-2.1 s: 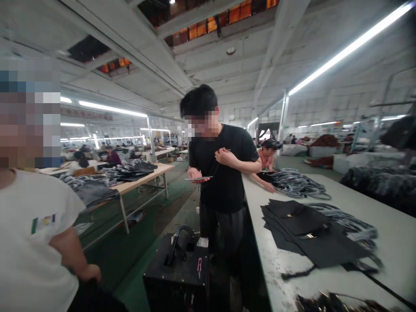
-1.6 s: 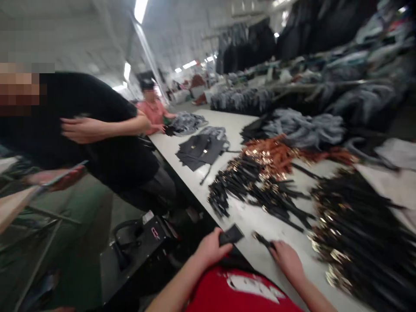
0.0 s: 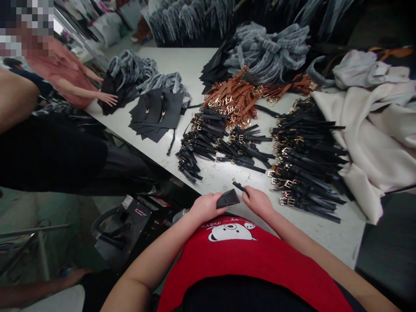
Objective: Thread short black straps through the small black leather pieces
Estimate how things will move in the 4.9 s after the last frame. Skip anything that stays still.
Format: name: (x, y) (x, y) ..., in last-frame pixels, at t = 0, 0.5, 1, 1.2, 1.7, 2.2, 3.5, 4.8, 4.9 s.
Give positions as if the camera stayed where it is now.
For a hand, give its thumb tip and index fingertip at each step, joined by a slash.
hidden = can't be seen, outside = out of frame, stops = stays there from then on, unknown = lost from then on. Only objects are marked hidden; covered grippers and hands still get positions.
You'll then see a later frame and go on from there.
flat black hose nozzle: (228, 199) (227, 203) (224, 207) (222, 209) (225, 209) (226, 211) (227, 218) (204, 202) (202, 203)
short black buckle strap: (240, 188) (239, 195) (237, 199) (239, 199) (238, 199) (230, 199) (239, 212) hidden hidden
left hand: (226, 210)/(222, 200) (228, 213)/(224, 202) (222, 217)/(218, 209) (220, 219)/(216, 209) (223, 219)/(218, 208) (222, 222)/(220, 211) (228, 230)/(224, 215) (199, 212)/(196, 207) (199, 212)/(196, 208)
right hand: (244, 193)/(243, 191) (244, 200)/(237, 196) (239, 203)/(235, 199) (239, 202)/(236, 197) (238, 203)/(235, 197) (237, 205)/(232, 199) (240, 215)/(235, 215) (239, 168)/(241, 162) (237, 172)/(238, 168)

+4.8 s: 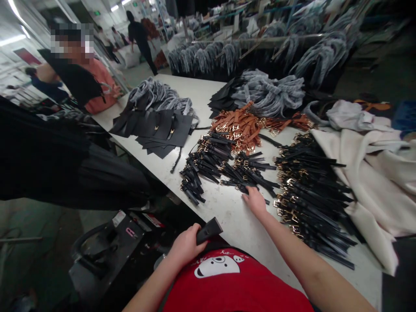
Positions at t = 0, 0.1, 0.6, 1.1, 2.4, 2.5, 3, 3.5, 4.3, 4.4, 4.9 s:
flat black hose nozzle: (209, 231) (208, 231) (215, 234) (216, 241) (217, 242) (215, 241) (216, 244) (218, 239) (233, 225) (237, 224) (244, 225)
short black buckle strap: (248, 192) (245, 196) (240, 217) (241, 217) (236, 225) (237, 225) (237, 224) (238, 225) (241, 224) (243, 224) (246, 223)
left hand: (204, 242)/(201, 235) (204, 242)/(200, 237) (212, 247)/(209, 237) (214, 256)/(210, 246) (215, 255)/(210, 244) (215, 257)/(210, 245) (215, 258)/(209, 247) (219, 253)/(211, 241) (237, 231)/(230, 224) (237, 231)/(230, 223) (241, 229)/(237, 223)
right hand: (245, 194)/(247, 187) (243, 198)/(244, 193) (238, 219)/(237, 213) (238, 220)/(237, 214) (227, 226)/(228, 220) (229, 227)/(230, 219) (226, 220)/(231, 221) (230, 221)/(232, 218) (244, 225)/(240, 220) (242, 227)/(239, 219) (247, 226)/(244, 222)

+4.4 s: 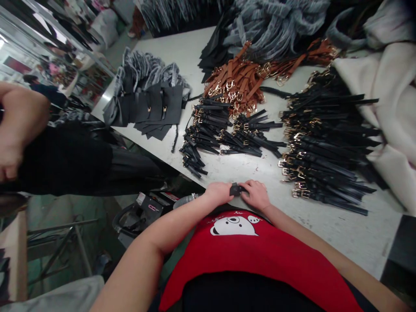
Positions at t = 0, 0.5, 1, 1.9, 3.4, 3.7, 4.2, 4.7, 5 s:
flat black hose nozzle: (234, 190) (241, 190) (235, 190) (222, 203) (239, 201) (243, 199) (242, 199) (239, 194) (242, 196)
short black buckle strap: (243, 189) (246, 188) (242, 189) (242, 196) (247, 193) (251, 192) stops
left hand: (233, 196)/(228, 190) (238, 194)/(234, 189) (239, 193)/(234, 189) (225, 210)/(219, 203) (239, 209)/(234, 201) (244, 206)/(239, 199) (240, 208)/(235, 199) stops
right hand: (242, 192)/(239, 185) (246, 190)/(244, 188) (246, 190)/(243, 188) (243, 197)/(242, 194) (247, 194)/(244, 191) stops

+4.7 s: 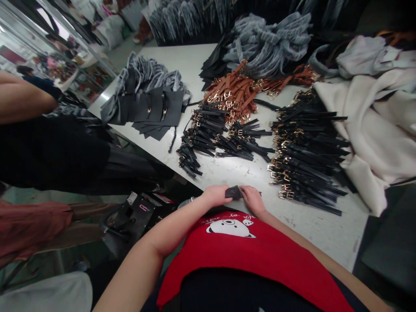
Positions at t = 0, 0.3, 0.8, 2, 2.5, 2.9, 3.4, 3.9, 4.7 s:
flat black hose nozzle: (232, 192) (235, 194) (217, 195) (199, 195) (221, 189) (228, 187) (230, 189) (234, 189) (238, 192)
short black buckle strap: (243, 190) (244, 191) (237, 194) (319, 164) stops
short black buckle strap: hidden hidden hidden (226, 170) (238, 189) (240, 188) stops
left hand: (232, 200)/(228, 194) (233, 201)/(228, 195) (216, 203)/(212, 198) (199, 202)/(195, 197) (221, 196)/(215, 191) (229, 193)/(223, 188) (233, 194)/(228, 188) (235, 195)/(230, 190) (237, 200)/(232, 193)
right hand: (242, 192)/(240, 188) (242, 192)/(239, 189) (241, 201)/(240, 196) (222, 172)/(221, 168) (232, 191)/(231, 186) (239, 188)/(236, 185) stops

